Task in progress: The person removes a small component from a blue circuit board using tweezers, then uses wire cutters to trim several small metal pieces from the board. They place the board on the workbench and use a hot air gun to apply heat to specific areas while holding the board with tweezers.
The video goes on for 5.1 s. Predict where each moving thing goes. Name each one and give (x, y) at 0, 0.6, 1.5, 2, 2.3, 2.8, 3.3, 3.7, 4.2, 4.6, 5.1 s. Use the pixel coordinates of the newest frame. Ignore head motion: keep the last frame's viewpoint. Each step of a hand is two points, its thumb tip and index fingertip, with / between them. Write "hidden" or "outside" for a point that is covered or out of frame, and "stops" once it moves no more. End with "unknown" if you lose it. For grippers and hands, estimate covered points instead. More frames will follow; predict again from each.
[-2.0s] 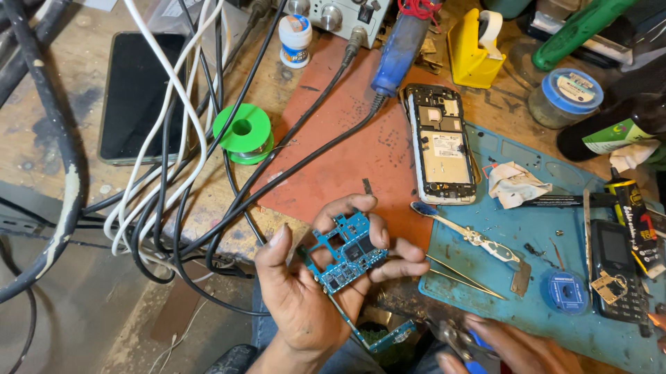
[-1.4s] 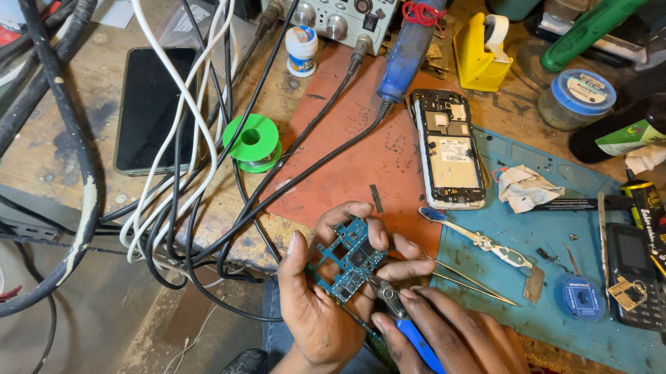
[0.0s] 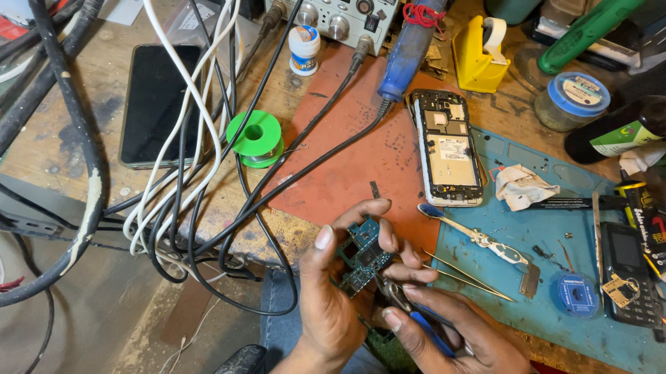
blue circuit board: (363, 259) (369, 250) (361, 248) (358, 248) (358, 249) (360, 250) (359, 251) (355, 248) (351, 245) (351, 241) (249, 214)
blue-handled wire cutters: (412, 313) (421, 301) (406, 301) (402, 302) (401, 302) (414, 298) (407, 317) (411, 345) (456, 351) (456, 371) (448, 370)
left hand: (320, 228)/(384, 206) (329, 218)/(394, 193) (317, 221)/(383, 193) (313, 225)/(377, 191) (316, 229)/(381, 191) (313, 221)/(387, 195) (312, 220)/(384, 191) (307, 217)/(382, 190) (301, 215)/(377, 190) (296, 209)/(373, 181) (171, 197)/(257, 138)
right hand: (398, 317)/(408, 293) (407, 302)/(427, 273) (391, 303)/(411, 272) (385, 301)/(405, 273) (386, 303)/(407, 272) (402, 310)/(408, 286) (382, 320)/(400, 292) (389, 347)/(415, 315) (454, 365)/(472, 337) outside/(460, 367) (454, 373)/(440, 342)

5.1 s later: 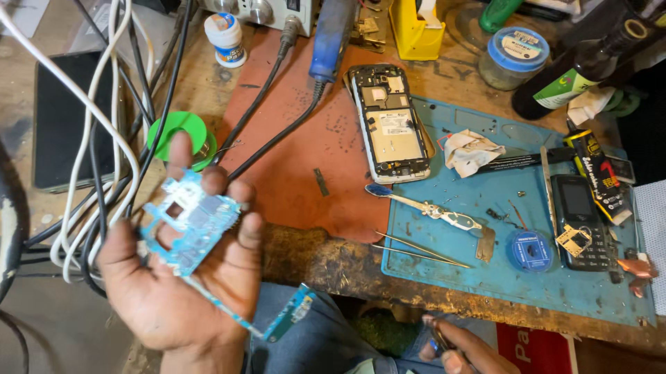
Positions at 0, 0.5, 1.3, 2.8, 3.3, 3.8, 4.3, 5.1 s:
blue circuit board: (195, 223) (218, 195) (254, 212) (276, 220) (263, 270) (283, 221) (283, 225) (278, 209)
blue-handled wire cutters: (438, 341) (425, 363) (445, 373) (547, 220) (538, 220) (538, 219) (539, 211) (539, 211)
opened phone body: (389, 123) (389, 123) (389, 123) (389, 123) (389, 123) (389, 123) (389, 123) (388, 103)
left hand: (101, 220)/(191, 143) (196, 240)/(164, 168) (269, 244)/(217, 177) (282, 262)/(245, 208) (264, 303)/(235, 236) (280, 256)/(262, 197) (292, 262)/(260, 193) (290, 245)/(252, 179)
right hand: (444, 344)/(428, 316) (410, 367)/(401, 336) (454, 352)/(433, 351) (538, 279)/(544, 258) (528, 275)/(540, 254) (534, 285)/(547, 269) (419, 193)/(449, 157) (406, 146)/(431, 69)

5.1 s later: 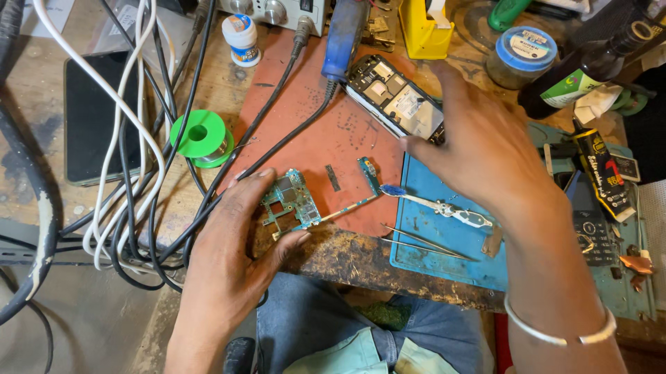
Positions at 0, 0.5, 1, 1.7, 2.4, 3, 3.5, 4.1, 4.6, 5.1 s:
blue circuit board: (290, 203) (298, 200) (307, 197) (309, 195) (313, 195) (312, 195) (312, 195) (315, 190) stops
white toothbrush with blue bristles: (438, 207) (438, 199) (406, 224) (466, 216) (441, 222) stops
left hand: (301, 237)/(266, 174) (305, 240)/(266, 170) (321, 235)/(278, 173) (314, 231)/(280, 172) (319, 233)/(301, 199) (322, 236)/(312, 218) (322, 238)/(312, 217) (317, 232)/(308, 208) (305, 237)/(297, 225) (321, 233)/(306, 208)
right hand: (414, 143)/(439, 68) (447, 211)/(450, 196) (404, 237)/(413, 215) (458, 235)/(473, 204) (358, 234)/(346, 199) (354, 235)/(346, 205) (358, 239)/(346, 208) (352, 230)/(346, 205) (350, 226)/(347, 205) (346, 223)/(348, 205)

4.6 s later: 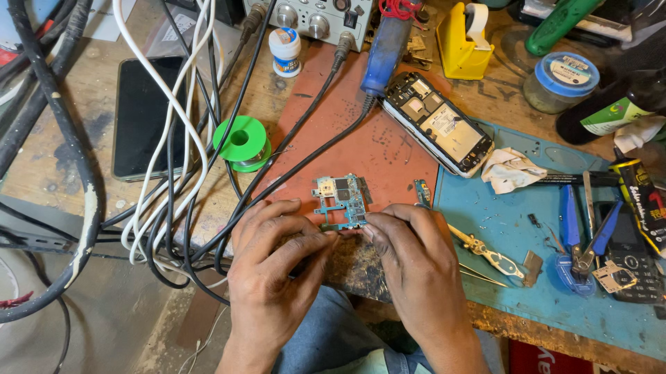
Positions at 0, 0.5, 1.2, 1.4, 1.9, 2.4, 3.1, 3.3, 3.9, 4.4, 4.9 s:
blue circuit board: (342, 199) (343, 200) (340, 204) (341, 203) (340, 205) (340, 204) (339, 204) (339, 204) (340, 205) (340, 206) (327, 202)
left hand: (330, 246)/(324, 234) (346, 244)/(335, 217) (340, 244)/(334, 223) stops
right hand: (375, 238)/(374, 217) (371, 235)/(374, 217) (376, 246)/(372, 223) (374, 244)/(372, 223) (375, 243)/(372, 224) (367, 245)/(371, 224) (367, 244)/(372, 226) (366, 244)/(371, 226) (367, 244)/(372, 226) (368, 246)/(372, 227) (405, 225)/(437, 187)

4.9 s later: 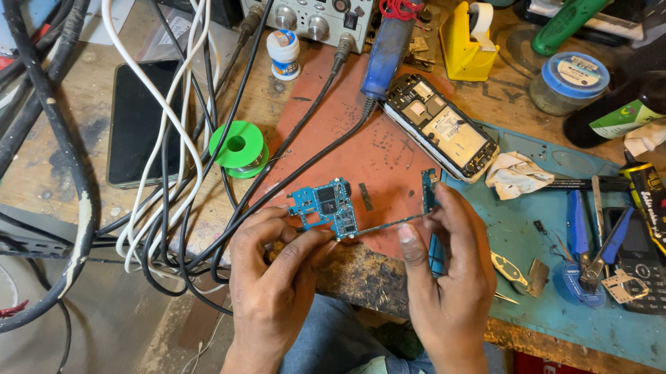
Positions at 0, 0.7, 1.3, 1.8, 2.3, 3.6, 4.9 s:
blue circuit board: (327, 208) (347, 219) (332, 250) (336, 256) (337, 255) (385, 236) (386, 219)
left hand: (330, 248)/(321, 230) (343, 260)/(335, 236) (307, 259)/(296, 257) (305, 262)/(296, 270) (304, 261)/(295, 269) (413, 296)/(391, 273) (301, 226)/(288, 196)
right hand: (406, 231)/(440, 191) (460, 301)/(502, 274) (458, 282)/(494, 260) (481, 299)/(495, 255) (471, 275)/(497, 256) (407, 220)/(409, 182) (379, 251)/(397, 184)

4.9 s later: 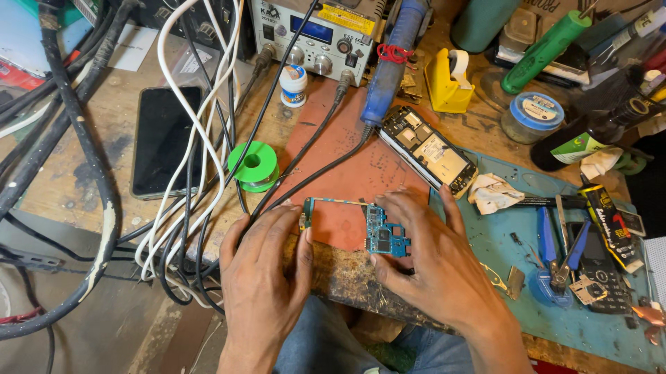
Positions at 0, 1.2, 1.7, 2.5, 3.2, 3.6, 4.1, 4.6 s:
blue jar lid with label: (538, 110) (502, 86) (501, 94) stops
thin metal scalpel: (563, 226) (563, 226) (563, 226) (556, 223) (574, 93) (548, 103) (549, 109) (564, 105)
left hand: (305, 237)/(294, 209) (320, 240)/(303, 216) (313, 240)/(298, 216) (312, 244)/(298, 220) stops
right hand: (375, 262)/(392, 200) (470, 102)/(512, 99) (523, 48)/(541, 29) (551, 229)/(566, 227) (577, 94)/(581, 90) (548, 102)/(565, 99) (554, 106)/(574, 103) (574, 101)/(598, 100)

